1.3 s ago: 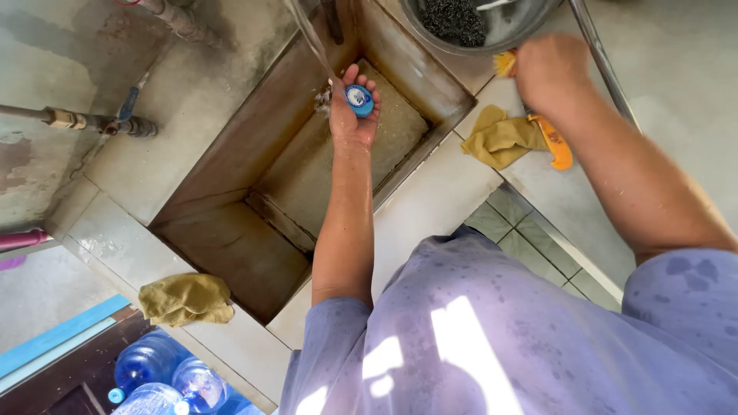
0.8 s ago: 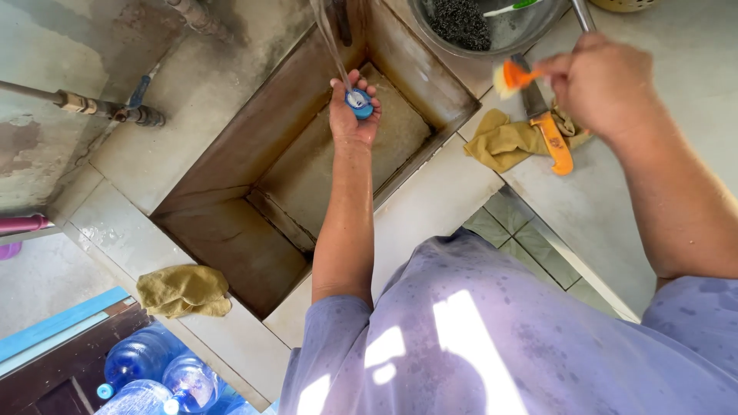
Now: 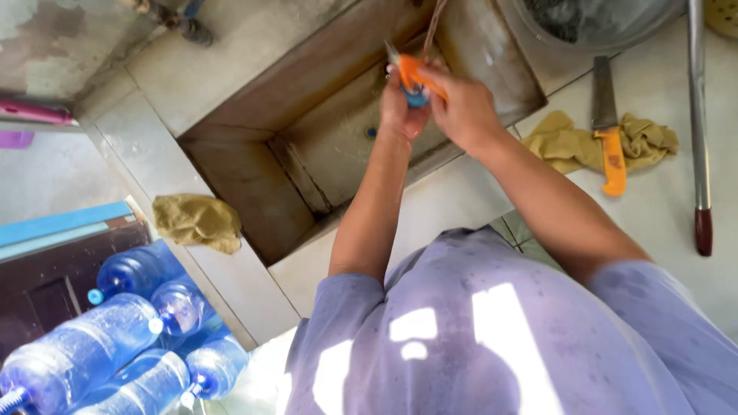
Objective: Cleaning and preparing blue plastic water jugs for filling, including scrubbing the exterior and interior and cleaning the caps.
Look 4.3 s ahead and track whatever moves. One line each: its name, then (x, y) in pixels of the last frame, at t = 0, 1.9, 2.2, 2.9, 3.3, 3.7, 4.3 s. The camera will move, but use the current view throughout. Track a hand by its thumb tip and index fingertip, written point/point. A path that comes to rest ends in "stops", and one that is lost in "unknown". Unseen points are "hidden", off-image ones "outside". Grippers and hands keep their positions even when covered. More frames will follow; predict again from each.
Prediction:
blue plastic jug cap: (415, 96) (401, 86) (397, 87) (399, 83) (383, 55) (381, 62) (370, 58)
orange scrub brush: (417, 76) hidden hidden (388, 68) (393, 73) (425, 70) (396, 88)
left hand: (384, 64)/(416, 58) (393, 56)/(412, 57) (379, 56)/(398, 66) (370, 55)/(379, 58) (349, 45)/(381, 45) (345, 42)/(383, 46) (353, 41)/(374, 41)

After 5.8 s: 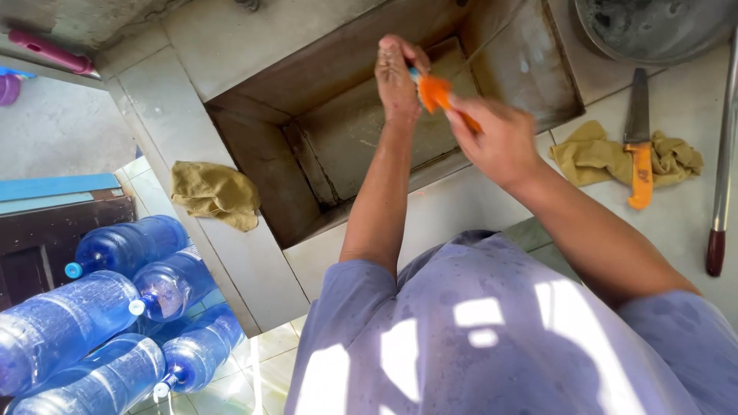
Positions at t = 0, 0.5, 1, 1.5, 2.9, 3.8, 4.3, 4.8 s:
blue plastic jug cap: (414, 74) (419, 84) (437, 86) (452, 88) (439, 71) (432, 64) (426, 69) (428, 63)
orange scrub brush: (443, 98) (420, 67) (430, 69) (606, 23) (472, 70) (481, 102) (471, 92) (458, 73)
left hand: (383, 41)/(403, 53) (375, 32)/(397, 40) (379, 35)/(397, 47) (430, 53)/(455, 67) (412, 43)/(451, 38) (405, 35)/(426, 47) (397, 40)/(421, 51) (395, 37)/(429, 46)
right hand: (450, 109)/(453, 96) (435, 93)/(439, 79) (451, 89)/(455, 75) (625, 24)/(635, 16) (470, 87)/(475, 75) (479, 108)/(483, 93) (472, 107)/(476, 95) (468, 94)/(473, 82)

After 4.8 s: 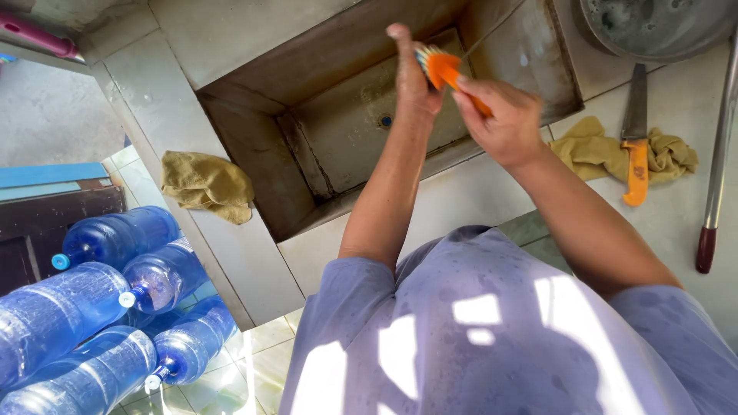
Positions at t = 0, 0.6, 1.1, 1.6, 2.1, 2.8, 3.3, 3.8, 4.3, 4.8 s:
blue plastic jug cap: (421, 62) (435, 76) (423, 62) (423, 65) (424, 67) (400, 63) (398, 90) (401, 68) (433, 45) (435, 44)
orange scrub brush: (450, 74) (446, 61) (468, 108) (453, 69) (439, 41) (428, 45) (401, 74) (425, 86) (471, 47) (469, 59)
left hand: (387, 35)/(422, 45) (406, 38)/(436, 40) (390, 35)/(427, 33) (397, 37)/(430, 42) (376, 39)/(427, 34) (356, 46)/(399, 39) (352, 38)/(386, 58) (356, 33)/(394, 52) outside/(436, 24) (420, 4)/(450, 23)
right hand: (460, 95)/(465, 83) (457, 77)/(461, 64) (484, 109)/(481, 101) (480, 80)/(484, 71) (451, 61)/(455, 49) (442, 65)/(445, 53) (416, 86)/(417, 73) (439, 100)/(441, 88) (480, 75)/(487, 63) (490, 64)/(490, 56)

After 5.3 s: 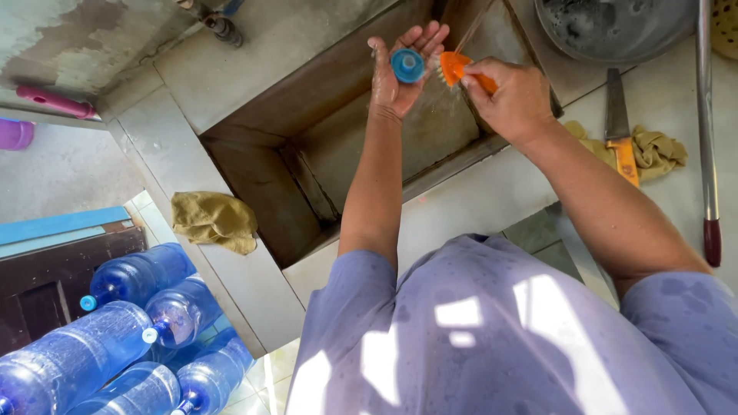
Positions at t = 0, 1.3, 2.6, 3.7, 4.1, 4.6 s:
blue plastic jug cap: (406, 66) (456, 75) (410, 81) (428, 91) (407, 74) (410, 66)
orange scrub brush: (462, 71) (605, 22) stops
white and green toothbrush: hidden hidden (442, 109) (458, 67) (485, 68) (442, 89)
left hand: (370, 37)/(419, 29) (467, 31)/(463, 53) (374, 60)/(425, 53) (416, 50)/(457, 85) (374, 45)/(432, 51) (359, 50)/(424, 38)
right hand: (459, 86)/(463, 77) (601, 24)/(596, 21) (467, 119)/(466, 120) (492, 61)/(489, 58) (510, 72)/(514, 74) (461, 108)/(458, 108)

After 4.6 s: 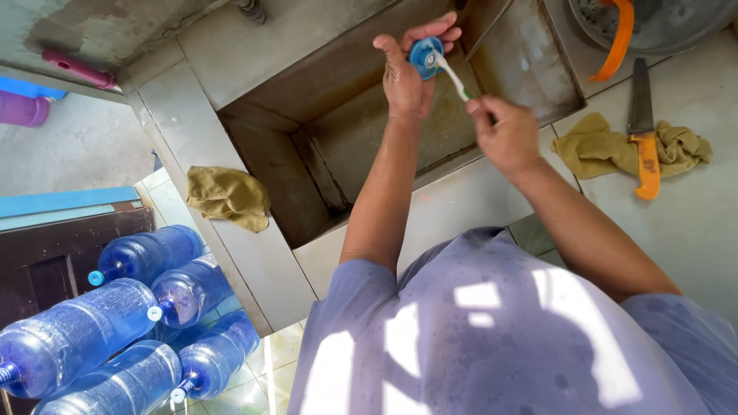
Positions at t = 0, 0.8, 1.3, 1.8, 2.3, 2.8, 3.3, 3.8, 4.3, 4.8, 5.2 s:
blue plastic jug cap: (427, 58) (429, 66) (436, 65) (433, 68) (431, 67) (422, 75) (433, 37) (403, 39) (414, 54) (426, 45) (441, 42)
white and green toothbrush: (457, 83) (443, 110) (446, 96) (454, 67) (470, 69) (461, 68) (439, 78) (456, 90) (459, 74) (486, 66) (470, 64)
left hand: (376, 38)/(443, 30) (388, 33)/(450, 47) (396, 40)/(450, 47) (382, 35)/(440, 50) (382, 33)/(436, 49) (396, 31)/(429, 63) (398, 9)/(434, 11) (376, 23)/(400, 19) (356, 25)/(420, 36) (367, 26)/(430, 27) (384, 25)/(438, 23)
right hand: (475, 104)/(472, 104) (458, 127)/(456, 139) (453, 119)/(449, 140) (474, 85)/(482, 88) (490, 85)/(501, 90) (477, 88)/(492, 90) (450, 102)/(453, 121) (462, 107)/(472, 112) (482, 79)/(488, 80) (497, 92)/(495, 109) (495, 85)/(502, 97)

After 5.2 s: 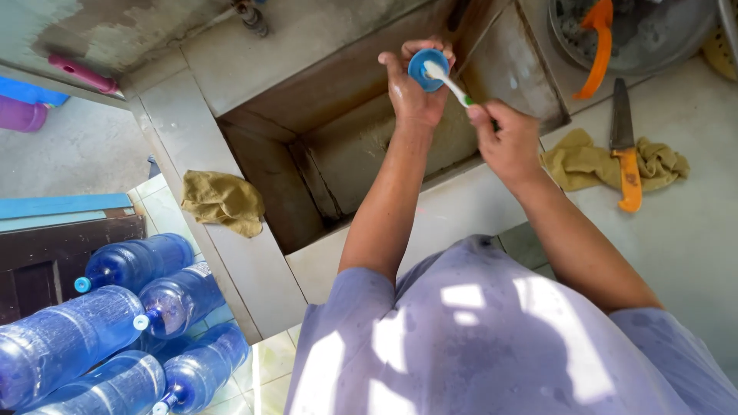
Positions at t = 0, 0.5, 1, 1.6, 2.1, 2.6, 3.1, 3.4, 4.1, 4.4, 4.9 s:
blue plastic jug cap: (428, 69) (423, 77) (438, 66) (480, 73) (462, 82) (446, 90) (478, 74) (474, 72) (482, 83) (463, 73) (466, 58)
white and green toothbrush: (455, 90) (460, 112) (485, 107) (609, 29) stops
left hand: (376, 52)/(425, 52) (379, 53)/(423, 62) (423, 34)/(448, 53) (465, 41)/(474, 50) (442, 46)/(451, 40) (423, 79)/(433, 70) (453, 51)/(480, 50) (457, 52)/(474, 49) (469, 80)/(474, 74) (455, 64)/(452, 71) (463, 48)/(441, 35)
right hand: (476, 108)/(484, 119) (477, 127)/(492, 140) (512, 119)/(510, 132) (499, 36)/(479, 37) (463, 38)/(455, 41) (458, 70)/(445, 74) (484, 81)/(493, 57) (473, 89)/(467, 91) (487, 72)/(484, 66) (475, 48)/(459, 65) (480, 34)/(459, 33)

